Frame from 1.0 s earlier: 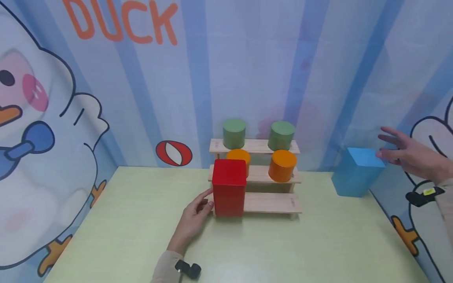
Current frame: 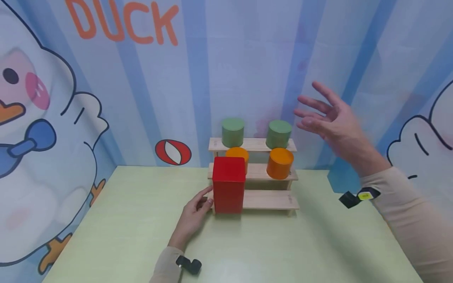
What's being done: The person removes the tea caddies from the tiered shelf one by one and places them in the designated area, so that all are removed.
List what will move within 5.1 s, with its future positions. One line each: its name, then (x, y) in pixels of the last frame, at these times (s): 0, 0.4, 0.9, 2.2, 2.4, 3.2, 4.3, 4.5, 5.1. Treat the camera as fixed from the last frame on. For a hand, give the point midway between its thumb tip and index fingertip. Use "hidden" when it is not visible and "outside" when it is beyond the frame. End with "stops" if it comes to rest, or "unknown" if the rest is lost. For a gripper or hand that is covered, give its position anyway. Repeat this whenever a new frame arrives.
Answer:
red rectangular tea caddy: (229, 185) (229, 185) (229, 185) (229, 185) (229, 186) (276, 141) (325, 141) (324, 146) (316, 159)
right hand: (300, 103) (264, 132) (243, 159) (234, 169) (235, 170) (283, 124) (329, 126) (326, 130) (318, 146)

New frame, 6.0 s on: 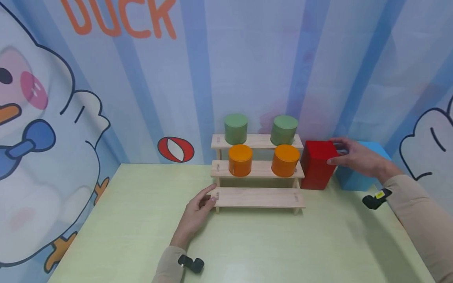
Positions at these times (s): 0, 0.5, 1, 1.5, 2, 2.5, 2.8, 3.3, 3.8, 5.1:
orange round tea caddy: (285, 160) (285, 160) (285, 160) (285, 160) (285, 160) (285, 160) (283, 163) (284, 161) (285, 161) (370, 141)
right hand: (319, 150) (323, 144) (325, 116) (312, 118) (300, 131) (287, 145) (284, 152) (281, 152) (281, 152) (360, 132)

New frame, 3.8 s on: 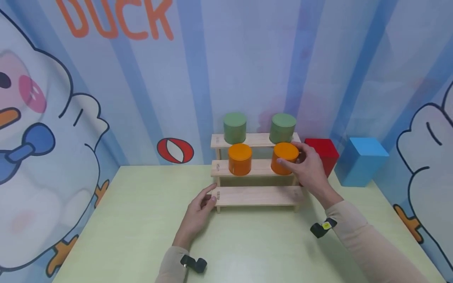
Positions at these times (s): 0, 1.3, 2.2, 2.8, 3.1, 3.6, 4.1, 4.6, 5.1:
orange round tea caddy: (285, 159) (366, 137) (376, 181) (369, 196) stops
right hand: (280, 151) (358, 129) (369, 170) (365, 185) (364, 187) (366, 185) (367, 163) (341, 122) (272, 123)

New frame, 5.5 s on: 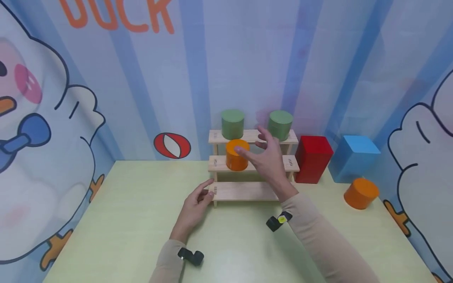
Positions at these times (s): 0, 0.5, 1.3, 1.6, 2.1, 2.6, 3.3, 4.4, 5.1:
right hand: (245, 137) (237, 143) (234, 145) stops

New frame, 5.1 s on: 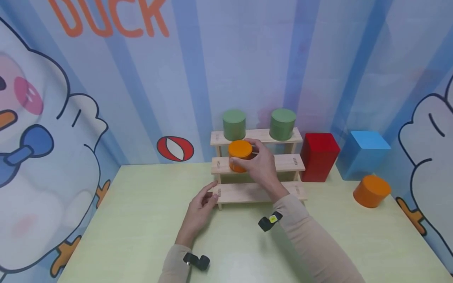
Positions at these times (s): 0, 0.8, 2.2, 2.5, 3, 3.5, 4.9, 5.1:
orange round tea caddy: (240, 156) (240, 156) (306, 123) (331, 130) (339, 160) (328, 182) (323, 191) (323, 191)
right hand: (237, 149) (237, 149) (298, 116) (321, 122) (331, 151) (323, 173) (316, 182) (318, 180)

